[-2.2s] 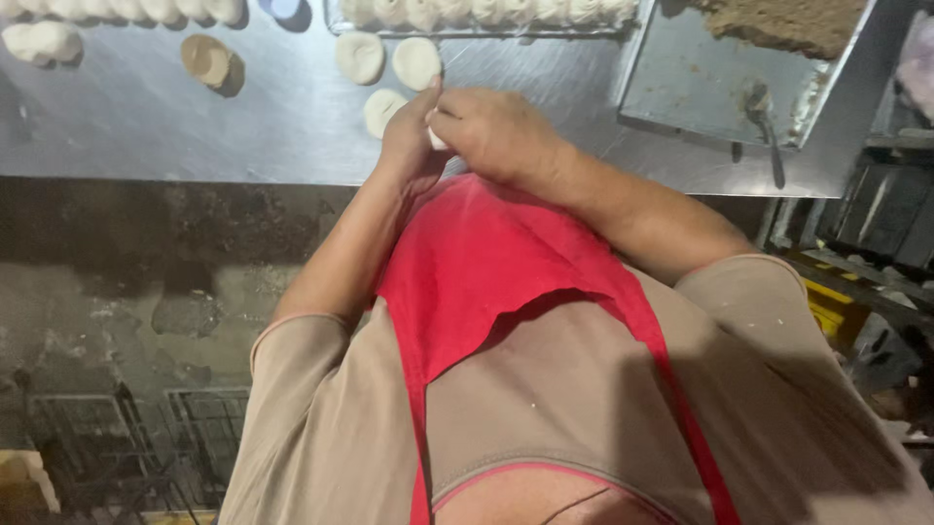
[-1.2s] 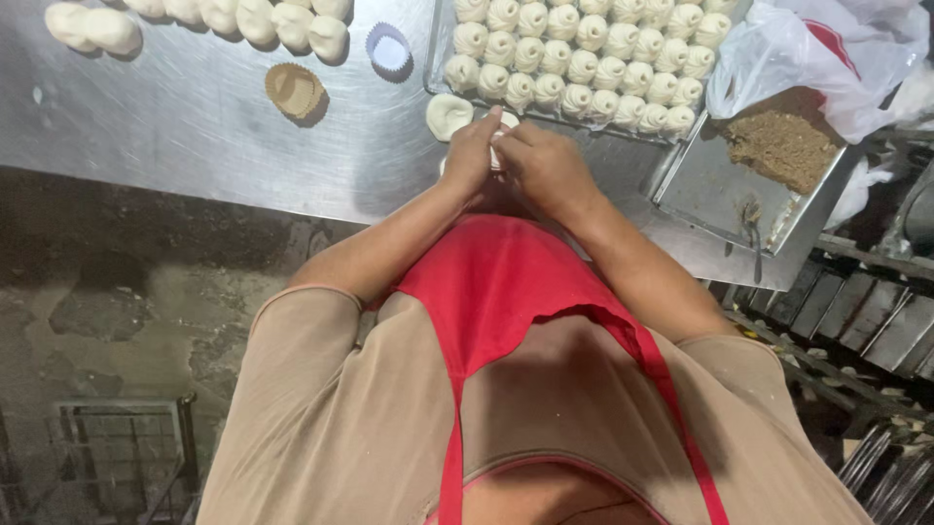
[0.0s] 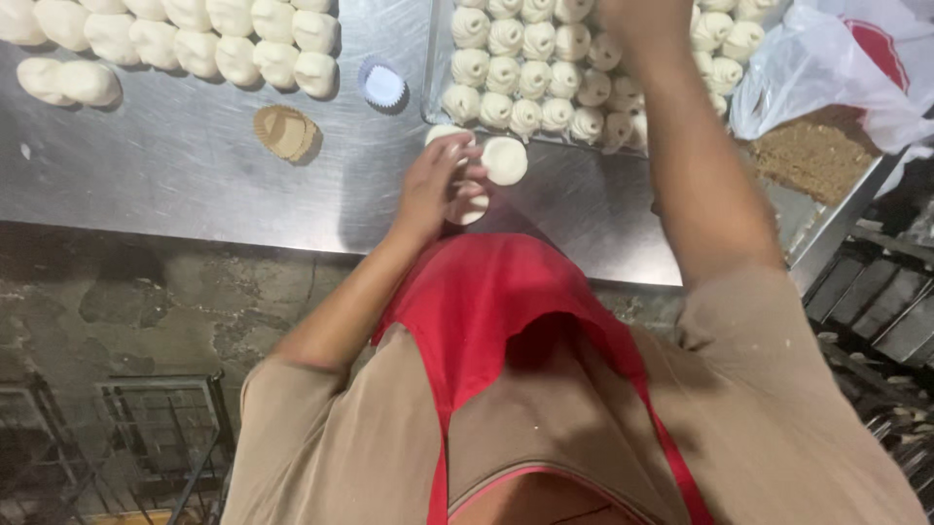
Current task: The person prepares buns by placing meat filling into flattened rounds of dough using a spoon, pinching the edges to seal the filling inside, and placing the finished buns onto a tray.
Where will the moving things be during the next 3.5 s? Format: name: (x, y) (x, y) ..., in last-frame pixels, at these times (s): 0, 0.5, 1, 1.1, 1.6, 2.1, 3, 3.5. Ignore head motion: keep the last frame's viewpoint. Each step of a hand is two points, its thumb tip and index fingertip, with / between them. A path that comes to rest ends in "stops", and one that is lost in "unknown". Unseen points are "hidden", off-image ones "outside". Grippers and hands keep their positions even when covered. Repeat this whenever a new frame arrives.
white bun dough round: (445, 139) (445, 139) (456, 143) (466, 147) (545, 188) (652, 244) (552, 212) hidden
metal spoon: (778, 250) (778, 250) (778, 250) (778, 250) (754, 234) (737, 220) (726, 230) (723, 258)
left hand: (451, 142)/(468, 132) (381, 148)/(386, 138) (442, 141)/(425, 124) (450, 142)/(434, 129) (491, 215)/(515, 195) (586, 213)/(589, 182) (527, 196)/(533, 166) (515, 171)/(503, 144)

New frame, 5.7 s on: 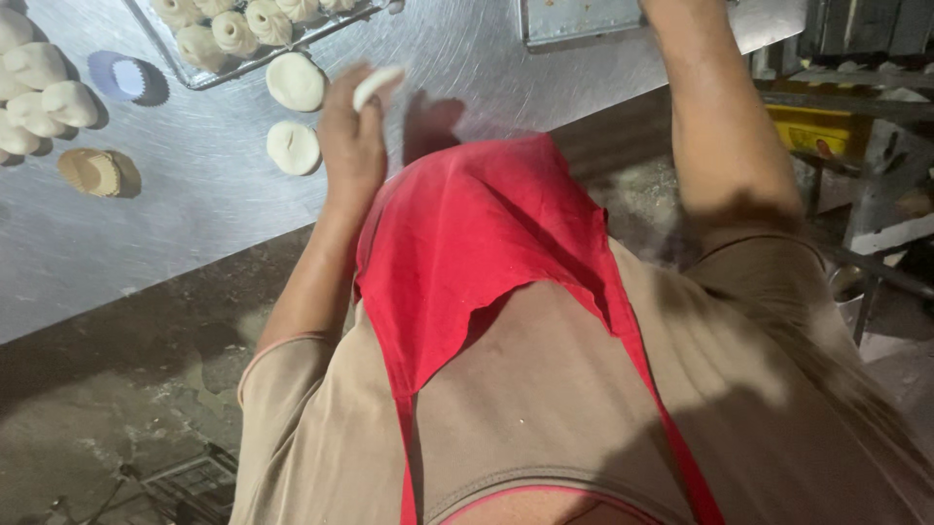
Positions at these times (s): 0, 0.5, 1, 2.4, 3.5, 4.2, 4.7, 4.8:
white bun dough round: (378, 86) (372, 83) (363, 97) (483, 40) (467, 36) (457, 61) (459, 60) (466, 70)
metal spoon: hidden hidden hidden (523, 31) outside outside stops
left hand: (372, 101)/(368, 66) (367, 93)/(357, 61) (356, 105)/(350, 73) outside/(493, 9) (466, 45)/outside (442, 73)/(449, 5) (455, 85)/(440, 13) (459, 97)/(452, 31)

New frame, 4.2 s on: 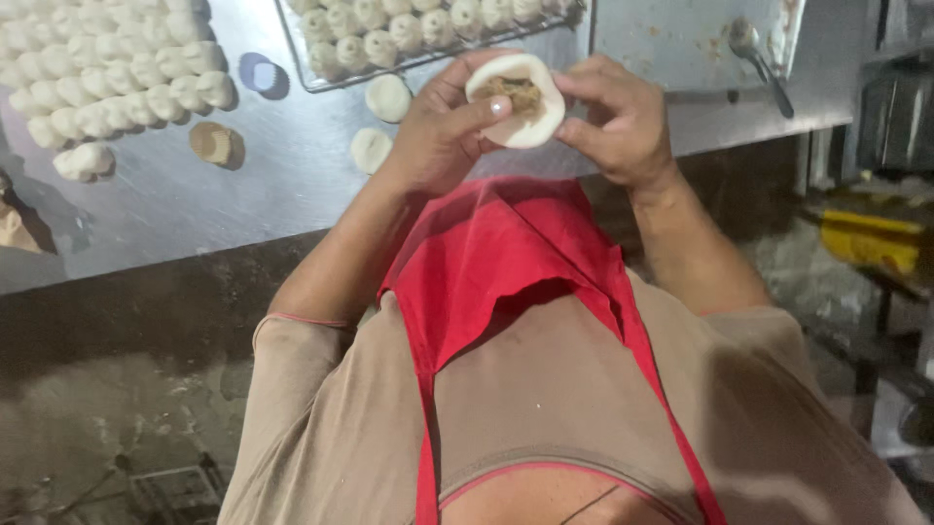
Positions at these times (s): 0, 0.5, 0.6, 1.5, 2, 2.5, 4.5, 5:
white bun dough round: (515, 101) (520, 90) (525, 94) (505, 79) (517, 78) (516, 87) (487, 93) (453, 73)
left hand: (503, 105)/(516, 62) (513, 107)/(514, 52) (516, 113)/(521, 61) (489, 98)/(483, 58) (507, 94)/(481, 23) (491, 97)/(489, 34) (475, 92)/(455, 80) (418, 79)/(417, 69)
right hand: (556, 130)/(556, 85) (555, 103)/(565, 84) (557, 103)/(568, 72) (547, 90)/(531, 56) (548, 86)/(533, 55) (543, 95)/(538, 69) unknown

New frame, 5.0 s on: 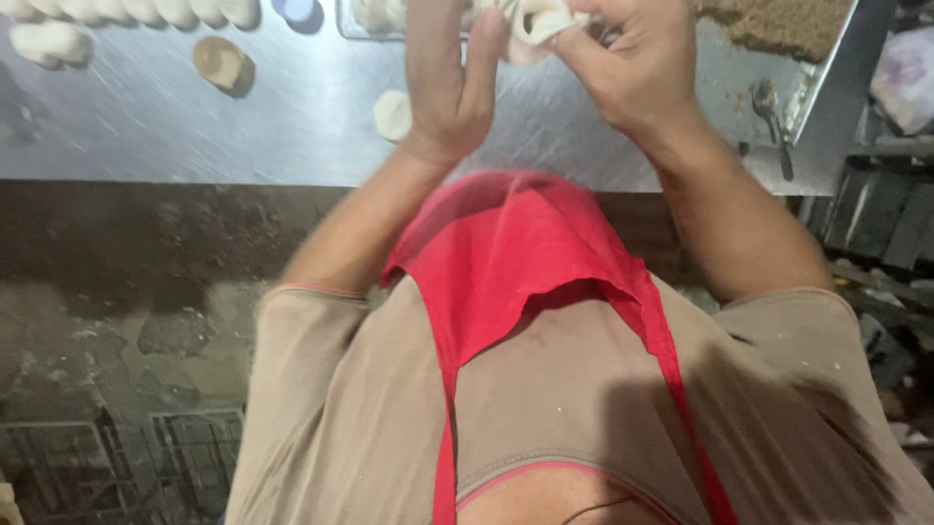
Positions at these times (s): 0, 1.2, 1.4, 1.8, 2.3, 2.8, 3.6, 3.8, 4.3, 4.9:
white bun dough round: (537, 28) (506, 77) (504, 79) (513, 90) (495, 103) (508, 86) (494, 90) (514, 66) (504, 73) (518, 75)
left hand: (497, 24)/(496, 12) (497, 72)/(480, 43) (491, 62)/(484, 45) (508, 52)/(500, 39) (503, 107)/(496, 59) (516, 112)/(499, 40) (500, 68)/(498, 50) (495, 119)/(485, 18) (492, 130)/(470, 8) (519, 58)/(489, 36)
right hand: (551, 33)/(540, 26) (531, 82)/(530, 71) (540, 87)/(542, 57) (534, 90)/(537, 58) (537, 107)/(536, 85) (551, 99)/(542, 64) (532, 89)/(524, 55) (540, 72)/(540, 41) (530, 69)/(530, 37) (533, 72)/(545, 52)

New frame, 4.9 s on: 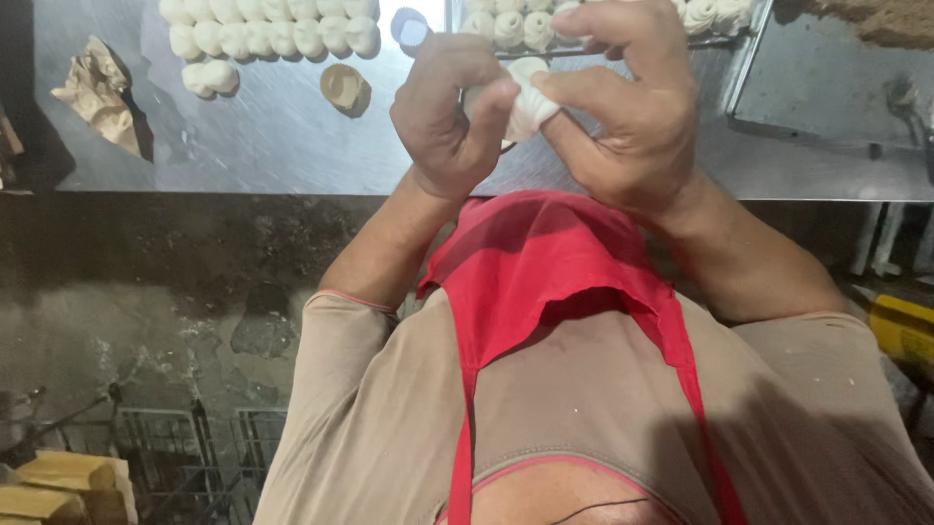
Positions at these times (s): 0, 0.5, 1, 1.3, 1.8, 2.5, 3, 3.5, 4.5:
white bun dough round: (522, 101) (504, 102) (453, 162) (425, 152) (452, 90) (480, 75) (489, 136) (494, 114) (505, 125)
stack of white paper liners: (410, 29) (410, 29) (410, 29) (410, 29) (410, 29) (410, 29) (470, 140) (462, 116) (376, 45)
left hand: (521, 86)/(497, 68) (503, 97)/(483, 71) (459, 169)/(437, 140) (426, 146)/(407, 134) (401, 130)/(391, 110) (411, 118)/(433, 103) (479, 91)/(517, 96) (444, 82)/(468, 77) (496, 102)/(518, 98)
right hand: (537, 98)/(544, 80) (532, 102)/(522, 65) (471, 154)/(458, 134) (445, 147)/(432, 132) (474, 89)/(467, 75) (495, 68)/(493, 54) (500, 132)/(495, 116) (509, 116)/(506, 99) (525, 121)/(515, 106)

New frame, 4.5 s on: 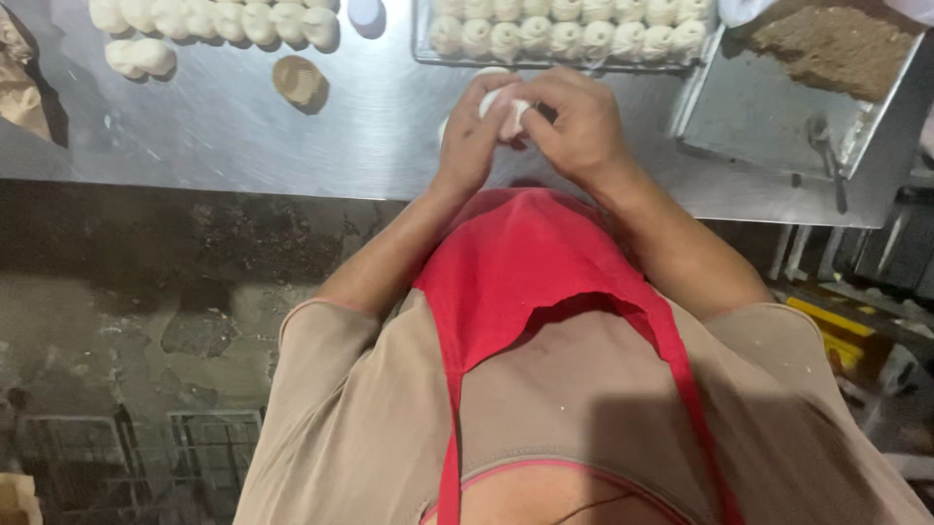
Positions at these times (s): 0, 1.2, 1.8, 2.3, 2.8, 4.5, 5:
white bun dough round: (505, 114) (504, 105) outside hidden hidden hidden hidden
white bun dough round: (444, 131) (444, 131) (444, 131) (444, 131) (469, 41) (931, 136) (893, 96)
left hand: (497, 89)/(516, 87) (502, 58)/(523, 70) (491, 36)/(506, 27) (396, 106)/(400, 96) (455, 121)/(449, 107) (597, 152)/(593, 127) (592, 145)/(586, 120)
right hand: (527, 111)/(518, 94) (510, 97)/(499, 83) outside unknown

